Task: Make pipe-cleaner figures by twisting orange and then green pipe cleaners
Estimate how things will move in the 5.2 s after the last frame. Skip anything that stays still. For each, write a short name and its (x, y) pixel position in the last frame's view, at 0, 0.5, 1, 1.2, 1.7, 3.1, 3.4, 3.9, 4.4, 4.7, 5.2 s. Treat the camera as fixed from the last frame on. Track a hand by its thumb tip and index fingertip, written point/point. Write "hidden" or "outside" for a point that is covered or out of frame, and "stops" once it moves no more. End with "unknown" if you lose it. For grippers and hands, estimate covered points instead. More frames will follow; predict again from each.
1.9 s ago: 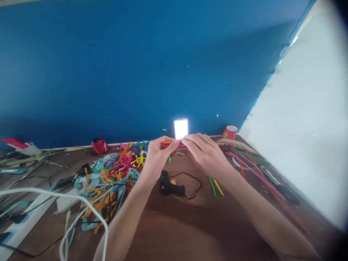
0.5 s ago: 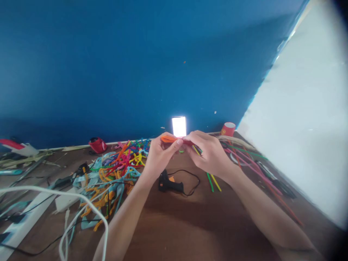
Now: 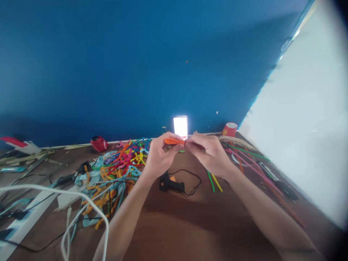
orange pipe-cleaner figure: (179, 142) (175, 138) (174, 146) (173, 148) (175, 148) (175, 143) (175, 146) (175, 144) (176, 146) (178, 147) (180, 147)
left hand: (185, 145)/(183, 142) (166, 129)/(168, 131) (177, 134)/(175, 137) (179, 135)/(174, 137) (176, 133)/(176, 137) (181, 141)/(174, 130) (182, 149)/(176, 132) (177, 137)/(177, 139) (175, 137)/(172, 134) (180, 140)/(177, 136) (184, 142)/(183, 135)
right hand: (186, 143)/(186, 151) (193, 133)/(187, 137) (198, 142)/(199, 144) (198, 146)/(198, 147) (197, 153)/(198, 149) (187, 144)/(182, 143) (189, 141)/(186, 141) (188, 143)/(183, 143) (186, 149)/(179, 142) (186, 148)/(182, 148) (184, 148)/(181, 147)

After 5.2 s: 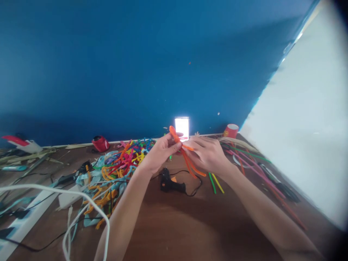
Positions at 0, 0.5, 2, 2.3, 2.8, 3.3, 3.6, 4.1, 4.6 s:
orange pipe-cleaner figure: (182, 148) (180, 145) (181, 143) (183, 142) (178, 143) (179, 141) (180, 142) (177, 144) (181, 142)
left hand: (186, 143)/(185, 136) (183, 147)/(184, 137) (184, 140)/(180, 138) (182, 142)/(183, 140) (179, 139)/(174, 136) (180, 140)/(181, 138) (183, 140)/(179, 136) (181, 139)/(177, 135) (183, 141)/(180, 137)
right hand: (186, 149)/(182, 148) (184, 143)/(185, 149) (185, 142)/(188, 152) (185, 137)/(188, 147) (186, 146)/(181, 141) (183, 141)/(185, 149) (183, 139)/(186, 149) (183, 148)/(179, 145) (185, 140)/(190, 148)

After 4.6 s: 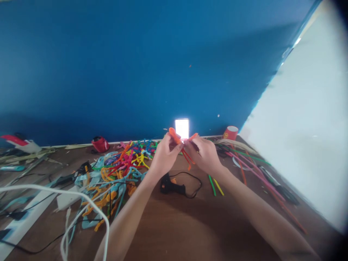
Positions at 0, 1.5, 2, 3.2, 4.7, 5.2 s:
orange pipe-cleaner figure: (181, 144) (178, 144) (175, 144) (174, 145) (177, 147) (178, 145)
left hand: (183, 143)/(181, 139) (184, 146)/(179, 141) (180, 141)/(172, 139) (181, 141)/(173, 140) (183, 146)/(180, 142) (185, 145)/(181, 143)
right hand: (186, 142)/(190, 150) (185, 148)/(186, 152) (190, 140)/(186, 137) (189, 142)/(186, 138) (186, 146)/(189, 150) (185, 139)/(188, 150)

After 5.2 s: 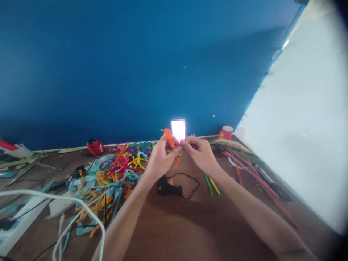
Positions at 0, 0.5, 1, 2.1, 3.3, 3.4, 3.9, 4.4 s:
orange pipe-cleaner figure: (174, 146) (170, 150) (170, 148) (168, 146) (167, 146) (166, 145) (164, 147) (168, 146)
left hand: (180, 147)/(176, 144) (180, 147)/(172, 144) (180, 148)/(174, 146) (178, 144)/(170, 146) (179, 146)/(166, 149) (176, 145)/(168, 150) (176, 145)/(165, 147) (175, 146)/(169, 153)
right hand: (181, 141)/(184, 151) (187, 146)/(179, 142) (183, 150)/(183, 154) (184, 147)/(184, 151) (182, 147)/(183, 151) (181, 145)/(185, 153) (183, 147)/(177, 142) (182, 147)/(184, 153)

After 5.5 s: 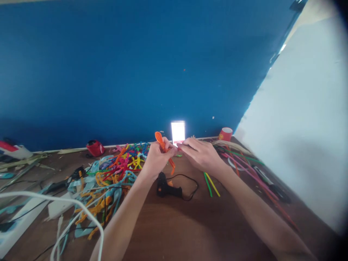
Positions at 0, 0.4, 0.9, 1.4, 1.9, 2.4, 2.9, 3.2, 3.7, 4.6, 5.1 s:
orange pipe-cleaner figure: (166, 150) (176, 157) (165, 148) (168, 149) (164, 150) (173, 156) (163, 149) (163, 148) (163, 147) (167, 148) (174, 150)
left hand: (179, 149)/(166, 151) (177, 151)/(176, 160) (178, 145)/(165, 151) (177, 147)/(169, 156) (177, 148)/(164, 152) (174, 149)/(173, 159) (178, 147)/(163, 152) (177, 146)/(165, 153) (176, 145)/(165, 154) (176, 145)/(173, 152) (178, 146)/(179, 145)
right hand: (184, 151)/(177, 148) (180, 146)/(182, 156) (184, 149)/(179, 147) (182, 146)/(187, 157) (184, 150)/(178, 147) (179, 146)/(184, 155) (185, 149)/(182, 148) (186, 150)/(184, 154) (182, 147)/(181, 148) (182, 146)/(187, 152) (187, 147)/(181, 144)

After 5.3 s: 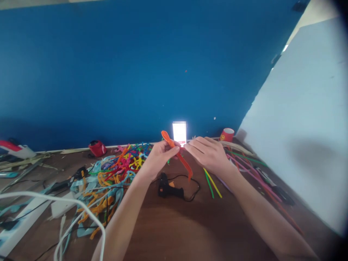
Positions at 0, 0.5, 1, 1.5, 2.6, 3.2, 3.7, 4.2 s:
orange pipe-cleaner figure: (177, 152) (176, 148) (174, 144) (176, 147) (180, 147) stops
left hand: (181, 147)/(181, 147) (178, 145)/(179, 147) (178, 141)/(174, 141) (177, 139)/(173, 140) (183, 145)/(180, 148) (179, 144)/(179, 148) (181, 143)/(179, 147) (177, 140)/(176, 150)
right hand: (191, 147)/(187, 149) (182, 148)/(187, 155) (187, 146)/(187, 140) (183, 150)/(181, 153) (185, 150)/(185, 156) (184, 147)/(184, 156) (185, 146)/(183, 151) (187, 149)/(186, 144)

